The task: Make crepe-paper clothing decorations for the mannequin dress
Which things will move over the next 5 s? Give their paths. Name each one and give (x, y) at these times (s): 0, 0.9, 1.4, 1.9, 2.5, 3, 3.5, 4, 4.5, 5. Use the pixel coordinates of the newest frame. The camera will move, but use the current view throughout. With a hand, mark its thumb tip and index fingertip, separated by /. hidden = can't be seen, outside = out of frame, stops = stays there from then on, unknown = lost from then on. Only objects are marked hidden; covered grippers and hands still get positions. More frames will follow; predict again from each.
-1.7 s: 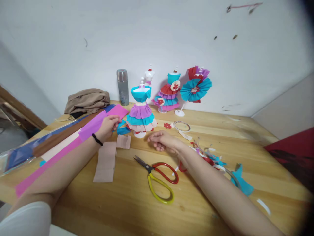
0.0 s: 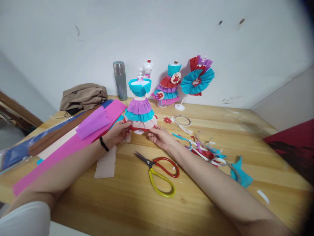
brown crepe paper strip: (60, 132) (60, 132) (60, 132) (60, 132) (60, 132) (60, 132) (60, 132) (62, 128) (100, 146) (107, 146)
folded purple crepe paper: (93, 123) (93, 123) (93, 123) (93, 123) (95, 128) (101, 131) (100, 128) stops
left hand: (134, 123)/(130, 124) (136, 127)/(134, 125) (136, 126)/(133, 124) (137, 140)/(135, 137) (104, 115)/(103, 115) (112, 120)/(111, 119) (101, 115)/(103, 116) (87, 111)/(85, 111) (120, 137)/(119, 140) (126, 137)/(123, 137)
right hand: (145, 129)/(148, 127) (146, 129)/(147, 129) (143, 128)/(147, 129) (149, 155)/(151, 160) (148, 172)/(151, 173) (147, 170)/(149, 172) stops

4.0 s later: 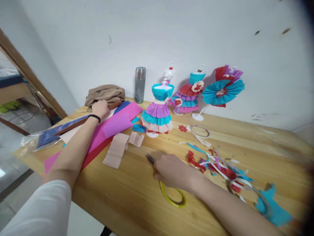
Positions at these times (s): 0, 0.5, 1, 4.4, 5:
brown crepe paper strip: (87, 119) (119, 140) (124, 141) (141, 192) (140, 192)
larger pale pink crepe paper piece: (116, 151) (116, 151) (116, 151) (130, 138) (129, 131)
left hand: (107, 107)/(105, 107) (135, 136)/(134, 138) (140, 137)/(136, 136) (126, 124)/(127, 125) (130, 126)/(130, 128)
right hand: (157, 174)/(160, 174) (157, 174)/(159, 173) (157, 175)/(160, 173) (176, 158)/(179, 161) (174, 159)/(174, 162)

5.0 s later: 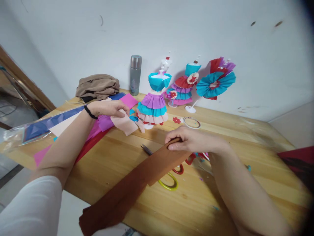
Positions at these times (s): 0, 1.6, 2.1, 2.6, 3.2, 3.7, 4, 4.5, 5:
red and yellow handled scissors: (166, 173) (166, 173) (166, 173) (166, 173) (166, 173) (161, 163) (175, 163) (194, 166) (184, 153)
mini mannequin in teal, purple, pale pink and red tiered dress: (154, 101) (154, 101) (154, 101) (154, 101) (148, 101) (145, 103) (141, 102) (143, 109) (149, 114)
brown crepe paper strip: (136, 180) (116, 150) (95, 116) (86, 119) stops
larger pale pink crepe paper piece: (125, 123) hidden (123, 136) stops
left hand: (125, 118)/(126, 120) (138, 142)/(131, 141) (111, 105)/(110, 104) (158, 91)/(163, 77) (153, 83)/(152, 81) (147, 86)/(150, 83) (142, 83)/(149, 81) (147, 88)/(155, 87) (156, 96)/(157, 95)
right hand: (169, 148)/(169, 151) (159, 126)/(160, 132) (166, 133)/(170, 138) (169, 147)/(173, 150) (166, 165)/(167, 164) (165, 165)/(157, 158) (178, 172)/(168, 164) (239, 210)/(172, 158) (187, 172)/(172, 158)

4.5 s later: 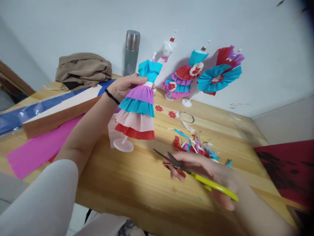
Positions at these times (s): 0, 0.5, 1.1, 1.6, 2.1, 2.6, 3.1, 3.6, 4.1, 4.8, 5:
red and yellow handled scissors: (192, 175) (184, 161) (179, 158) (178, 158) (178, 159) (178, 161) (177, 160) stops
mini mannequin in teal, purple, pale pink and red tiered dress: (139, 102) (144, 109) (146, 113) (146, 114) (146, 115) (147, 116) (148, 116) (148, 117) stops
left hand: (145, 79)/(154, 78) (155, 89)/(156, 89) (160, 95)/(160, 95) (160, 96)/(161, 96) (160, 99)/(159, 97) (163, 102)/(161, 99) (163, 103)/(163, 99) (165, 106)/(165, 100) (166, 108)/(164, 103) stops
right hand: (231, 220)/(167, 160) (184, 180)/(167, 159) (183, 178)/(164, 155) (176, 175)/(167, 157) (174, 175)/(170, 159) (176, 176)/(167, 160) (175, 172)/(167, 161) (171, 171)/(168, 162) stops

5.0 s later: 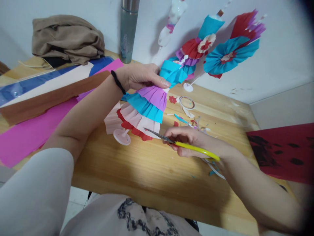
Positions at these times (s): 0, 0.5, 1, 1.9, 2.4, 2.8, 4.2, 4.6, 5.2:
mini mannequin in teal, purple, pale pink and red tiered dress: (149, 102) (149, 102) (151, 104) (154, 107) (154, 108) (154, 108) hidden hidden (158, 109)
right hand: (172, 156)/(167, 147) (176, 159)/(170, 146) (177, 157)/(167, 149) (177, 157)/(167, 149) (176, 157)/(168, 148) (179, 158)/(169, 148) stops

